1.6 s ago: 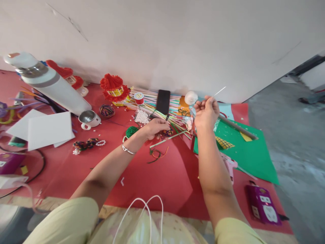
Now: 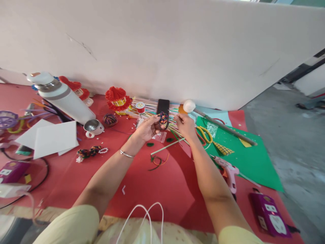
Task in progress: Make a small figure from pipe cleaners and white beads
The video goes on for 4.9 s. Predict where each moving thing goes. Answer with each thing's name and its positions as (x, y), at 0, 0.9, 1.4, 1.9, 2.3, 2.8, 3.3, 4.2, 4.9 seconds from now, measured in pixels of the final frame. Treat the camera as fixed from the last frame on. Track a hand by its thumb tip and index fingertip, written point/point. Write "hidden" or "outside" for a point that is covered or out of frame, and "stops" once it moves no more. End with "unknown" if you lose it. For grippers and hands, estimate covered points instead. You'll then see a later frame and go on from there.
metal sewing needle: (179, 117) hidden hidden hidden hidden hidden hidden (173, 115) (171, 117)
left hand: (160, 118)/(159, 119) (162, 120)/(163, 119) (157, 113)/(157, 117) (164, 122)/(163, 120) (162, 119)/(161, 124) (160, 119)/(158, 118) (161, 122)/(158, 116) (158, 118)/(158, 111) (158, 120)/(160, 112)
right hand: (174, 116)/(175, 122) (169, 122)/(165, 118) (168, 122)/(170, 126) (164, 126)/(163, 123) (167, 123)/(167, 126) (166, 126)/(167, 126) (170, 124)/(167, 118) (178, 115)/(173, 116) (177, 116)/(172, 117)

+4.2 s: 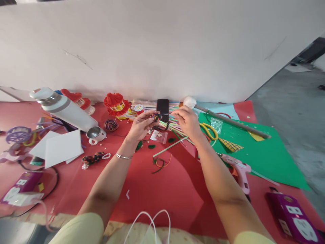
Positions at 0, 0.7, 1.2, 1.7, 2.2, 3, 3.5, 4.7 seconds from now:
small multicolored yarn figure: (156, 117) (158, 119) (159, 121) (161, 121) (161, 122) (162, 121) (162, 119) (145, 112)
left hand: (154, 119)/(154, 112) (155, 121)/(156, 113) (156, 123)/(158, 115) (157, 124)/(159, 116) (158, 124)/(160, 115) (160, 123)/(160, 115) (162, 123)/(160, 116) (149, 116)/(144, 108)
right hand: (175, 114)/(171, 115) (175, 116)/(170, 116) (172, 117)/(168, 118) (171, 118)/(167, 120) (172, 117)/(168, 118) (169, 119)/(163, 112) (162, 125)/(160, 124) (163, 145)/(162, 147)

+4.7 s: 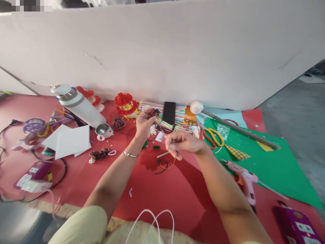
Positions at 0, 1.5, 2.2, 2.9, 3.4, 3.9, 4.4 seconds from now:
small multicolored yarn figure: (153, 113) (170, 127) (161, 118) (161, 117) (160, 116) (162, 117) (165, 117)
metal sewing needle: hidden (193, 110) (182, 115) (172, 120) (168, 121) (168, 121) (171, 121)
left hand: (157, 117)/(153, 109) (176, 132)/(176, 124) (162, 120)/(162, 114) (163, 120)/(160, 115) (163, 120)/(160, 114) (165, 122)/(162, 115) (163, 119)/(163, 115)
right hand: (171, 146)/(169, 148) (193, 110)/(191, 113) (193, 110)/(191, 113) (176, 122)/(175, 124) (174, 124)/(172, 126) stops

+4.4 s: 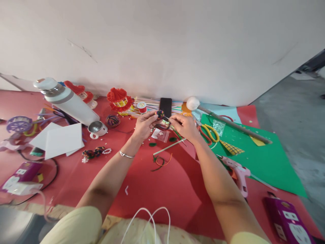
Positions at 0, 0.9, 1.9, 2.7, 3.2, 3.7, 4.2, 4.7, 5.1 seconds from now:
small multicolored yarn figure: (160, 114) (162, 118) (169, 130) (173, 148) (170, 140) (165, 129) (165, 129) (162, 122) (161, 117)
metal sewing needle: (166, 118) (168, 119) (169, 117) (193, 107) (196, 104) (198, 99) (202, 106) (185, 107) (174, 116)
left hand: (158, 116)/(158, 112) (159, 118)/(161, 116) (169, 127)/(168, 127) (176, 144)/(176, 143) (176, 129)/(180, 137) (166, 121)/(173, 125) (168, 125)/(169, 126) (162, 127)/(167, 116) (163, 121)/(163, 117)
right hand: (170, 120)/(169, 123) (172, 118)/(168, 119) (169, 121)/(169, 123) (191, 101)/(191, 109) (192, 102)/(192, 105) (195, 103)/(195, 105) (199, 104)/(199, 105) (184, 108)/(186, 110) (171, 119)/(170, 115)

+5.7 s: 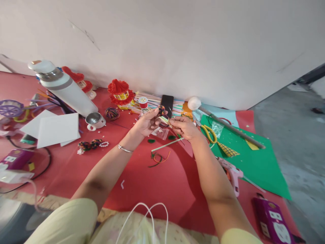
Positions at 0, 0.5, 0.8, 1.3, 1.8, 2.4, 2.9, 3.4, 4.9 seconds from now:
small multicolored yarn figure: (161, 112) (158, 112) (160, 113) (159, 109) (158, 106) (157, 106) (157, 106) (158, 106) (162, 110)
metal sewing needle: (167, 119) (170, 112) (173, 112) (177, 106) (175, 109) (168, 110) (164, 112) (164, 114) (167, 117)
left hand: (160, 109)/(162, 111) (155, 109)/(158, 110) (156, 111)/(160, 111) (155, 109)/(158, 107) (155, 107)/(154, 104) (154, 107)/(153, 107) (153, 107)/(153, 108) (154, 106)/(152, 109) (157, 109)/(160, 108)
right hand: (169, 122)/(169, 125) (176, 115)/(176, 119) (178, 113)/(178, 118) (181, 111)/(176, 108) (179, 112)/(176, 109) (174, 117)/(170, 114) (170, 118)/(167, 117) (170, 119)/(166, 118) (168, 120)/(165, 120)

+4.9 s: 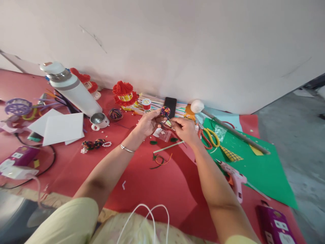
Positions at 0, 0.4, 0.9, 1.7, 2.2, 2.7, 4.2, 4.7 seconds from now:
small multicolored yarn figure: (165, 112) (166, 113) (170, 118) (174, 130) (167, 116) (168, 118) (169, 121) (163, 115)
metal sewing needle: (170, 119) (170, 119) (172, 119) (176, 119) (168, 122) (179, 116) (188, 101) (167, 120)
left hand: (161, 111)/(163, 110) (162, 113)/(164, 111) (167, 116)/(169, 115) (173, 125)/(171, 127) (165, 115)/(164, 115) (165, 115)/(164, 117) (168, 121)/(164, 120) (164, 116)/(161, 109)
right hand: (171, 122)/(168, 122) (172, 122)/(168, 123) (175, 121)/(175, 115) (178, 115)/(178, 121) (169, 127)/(169, 130) (177, 119)/(178, 125) (188, 110)/(187, 111) (172, 124)/(171, 127)

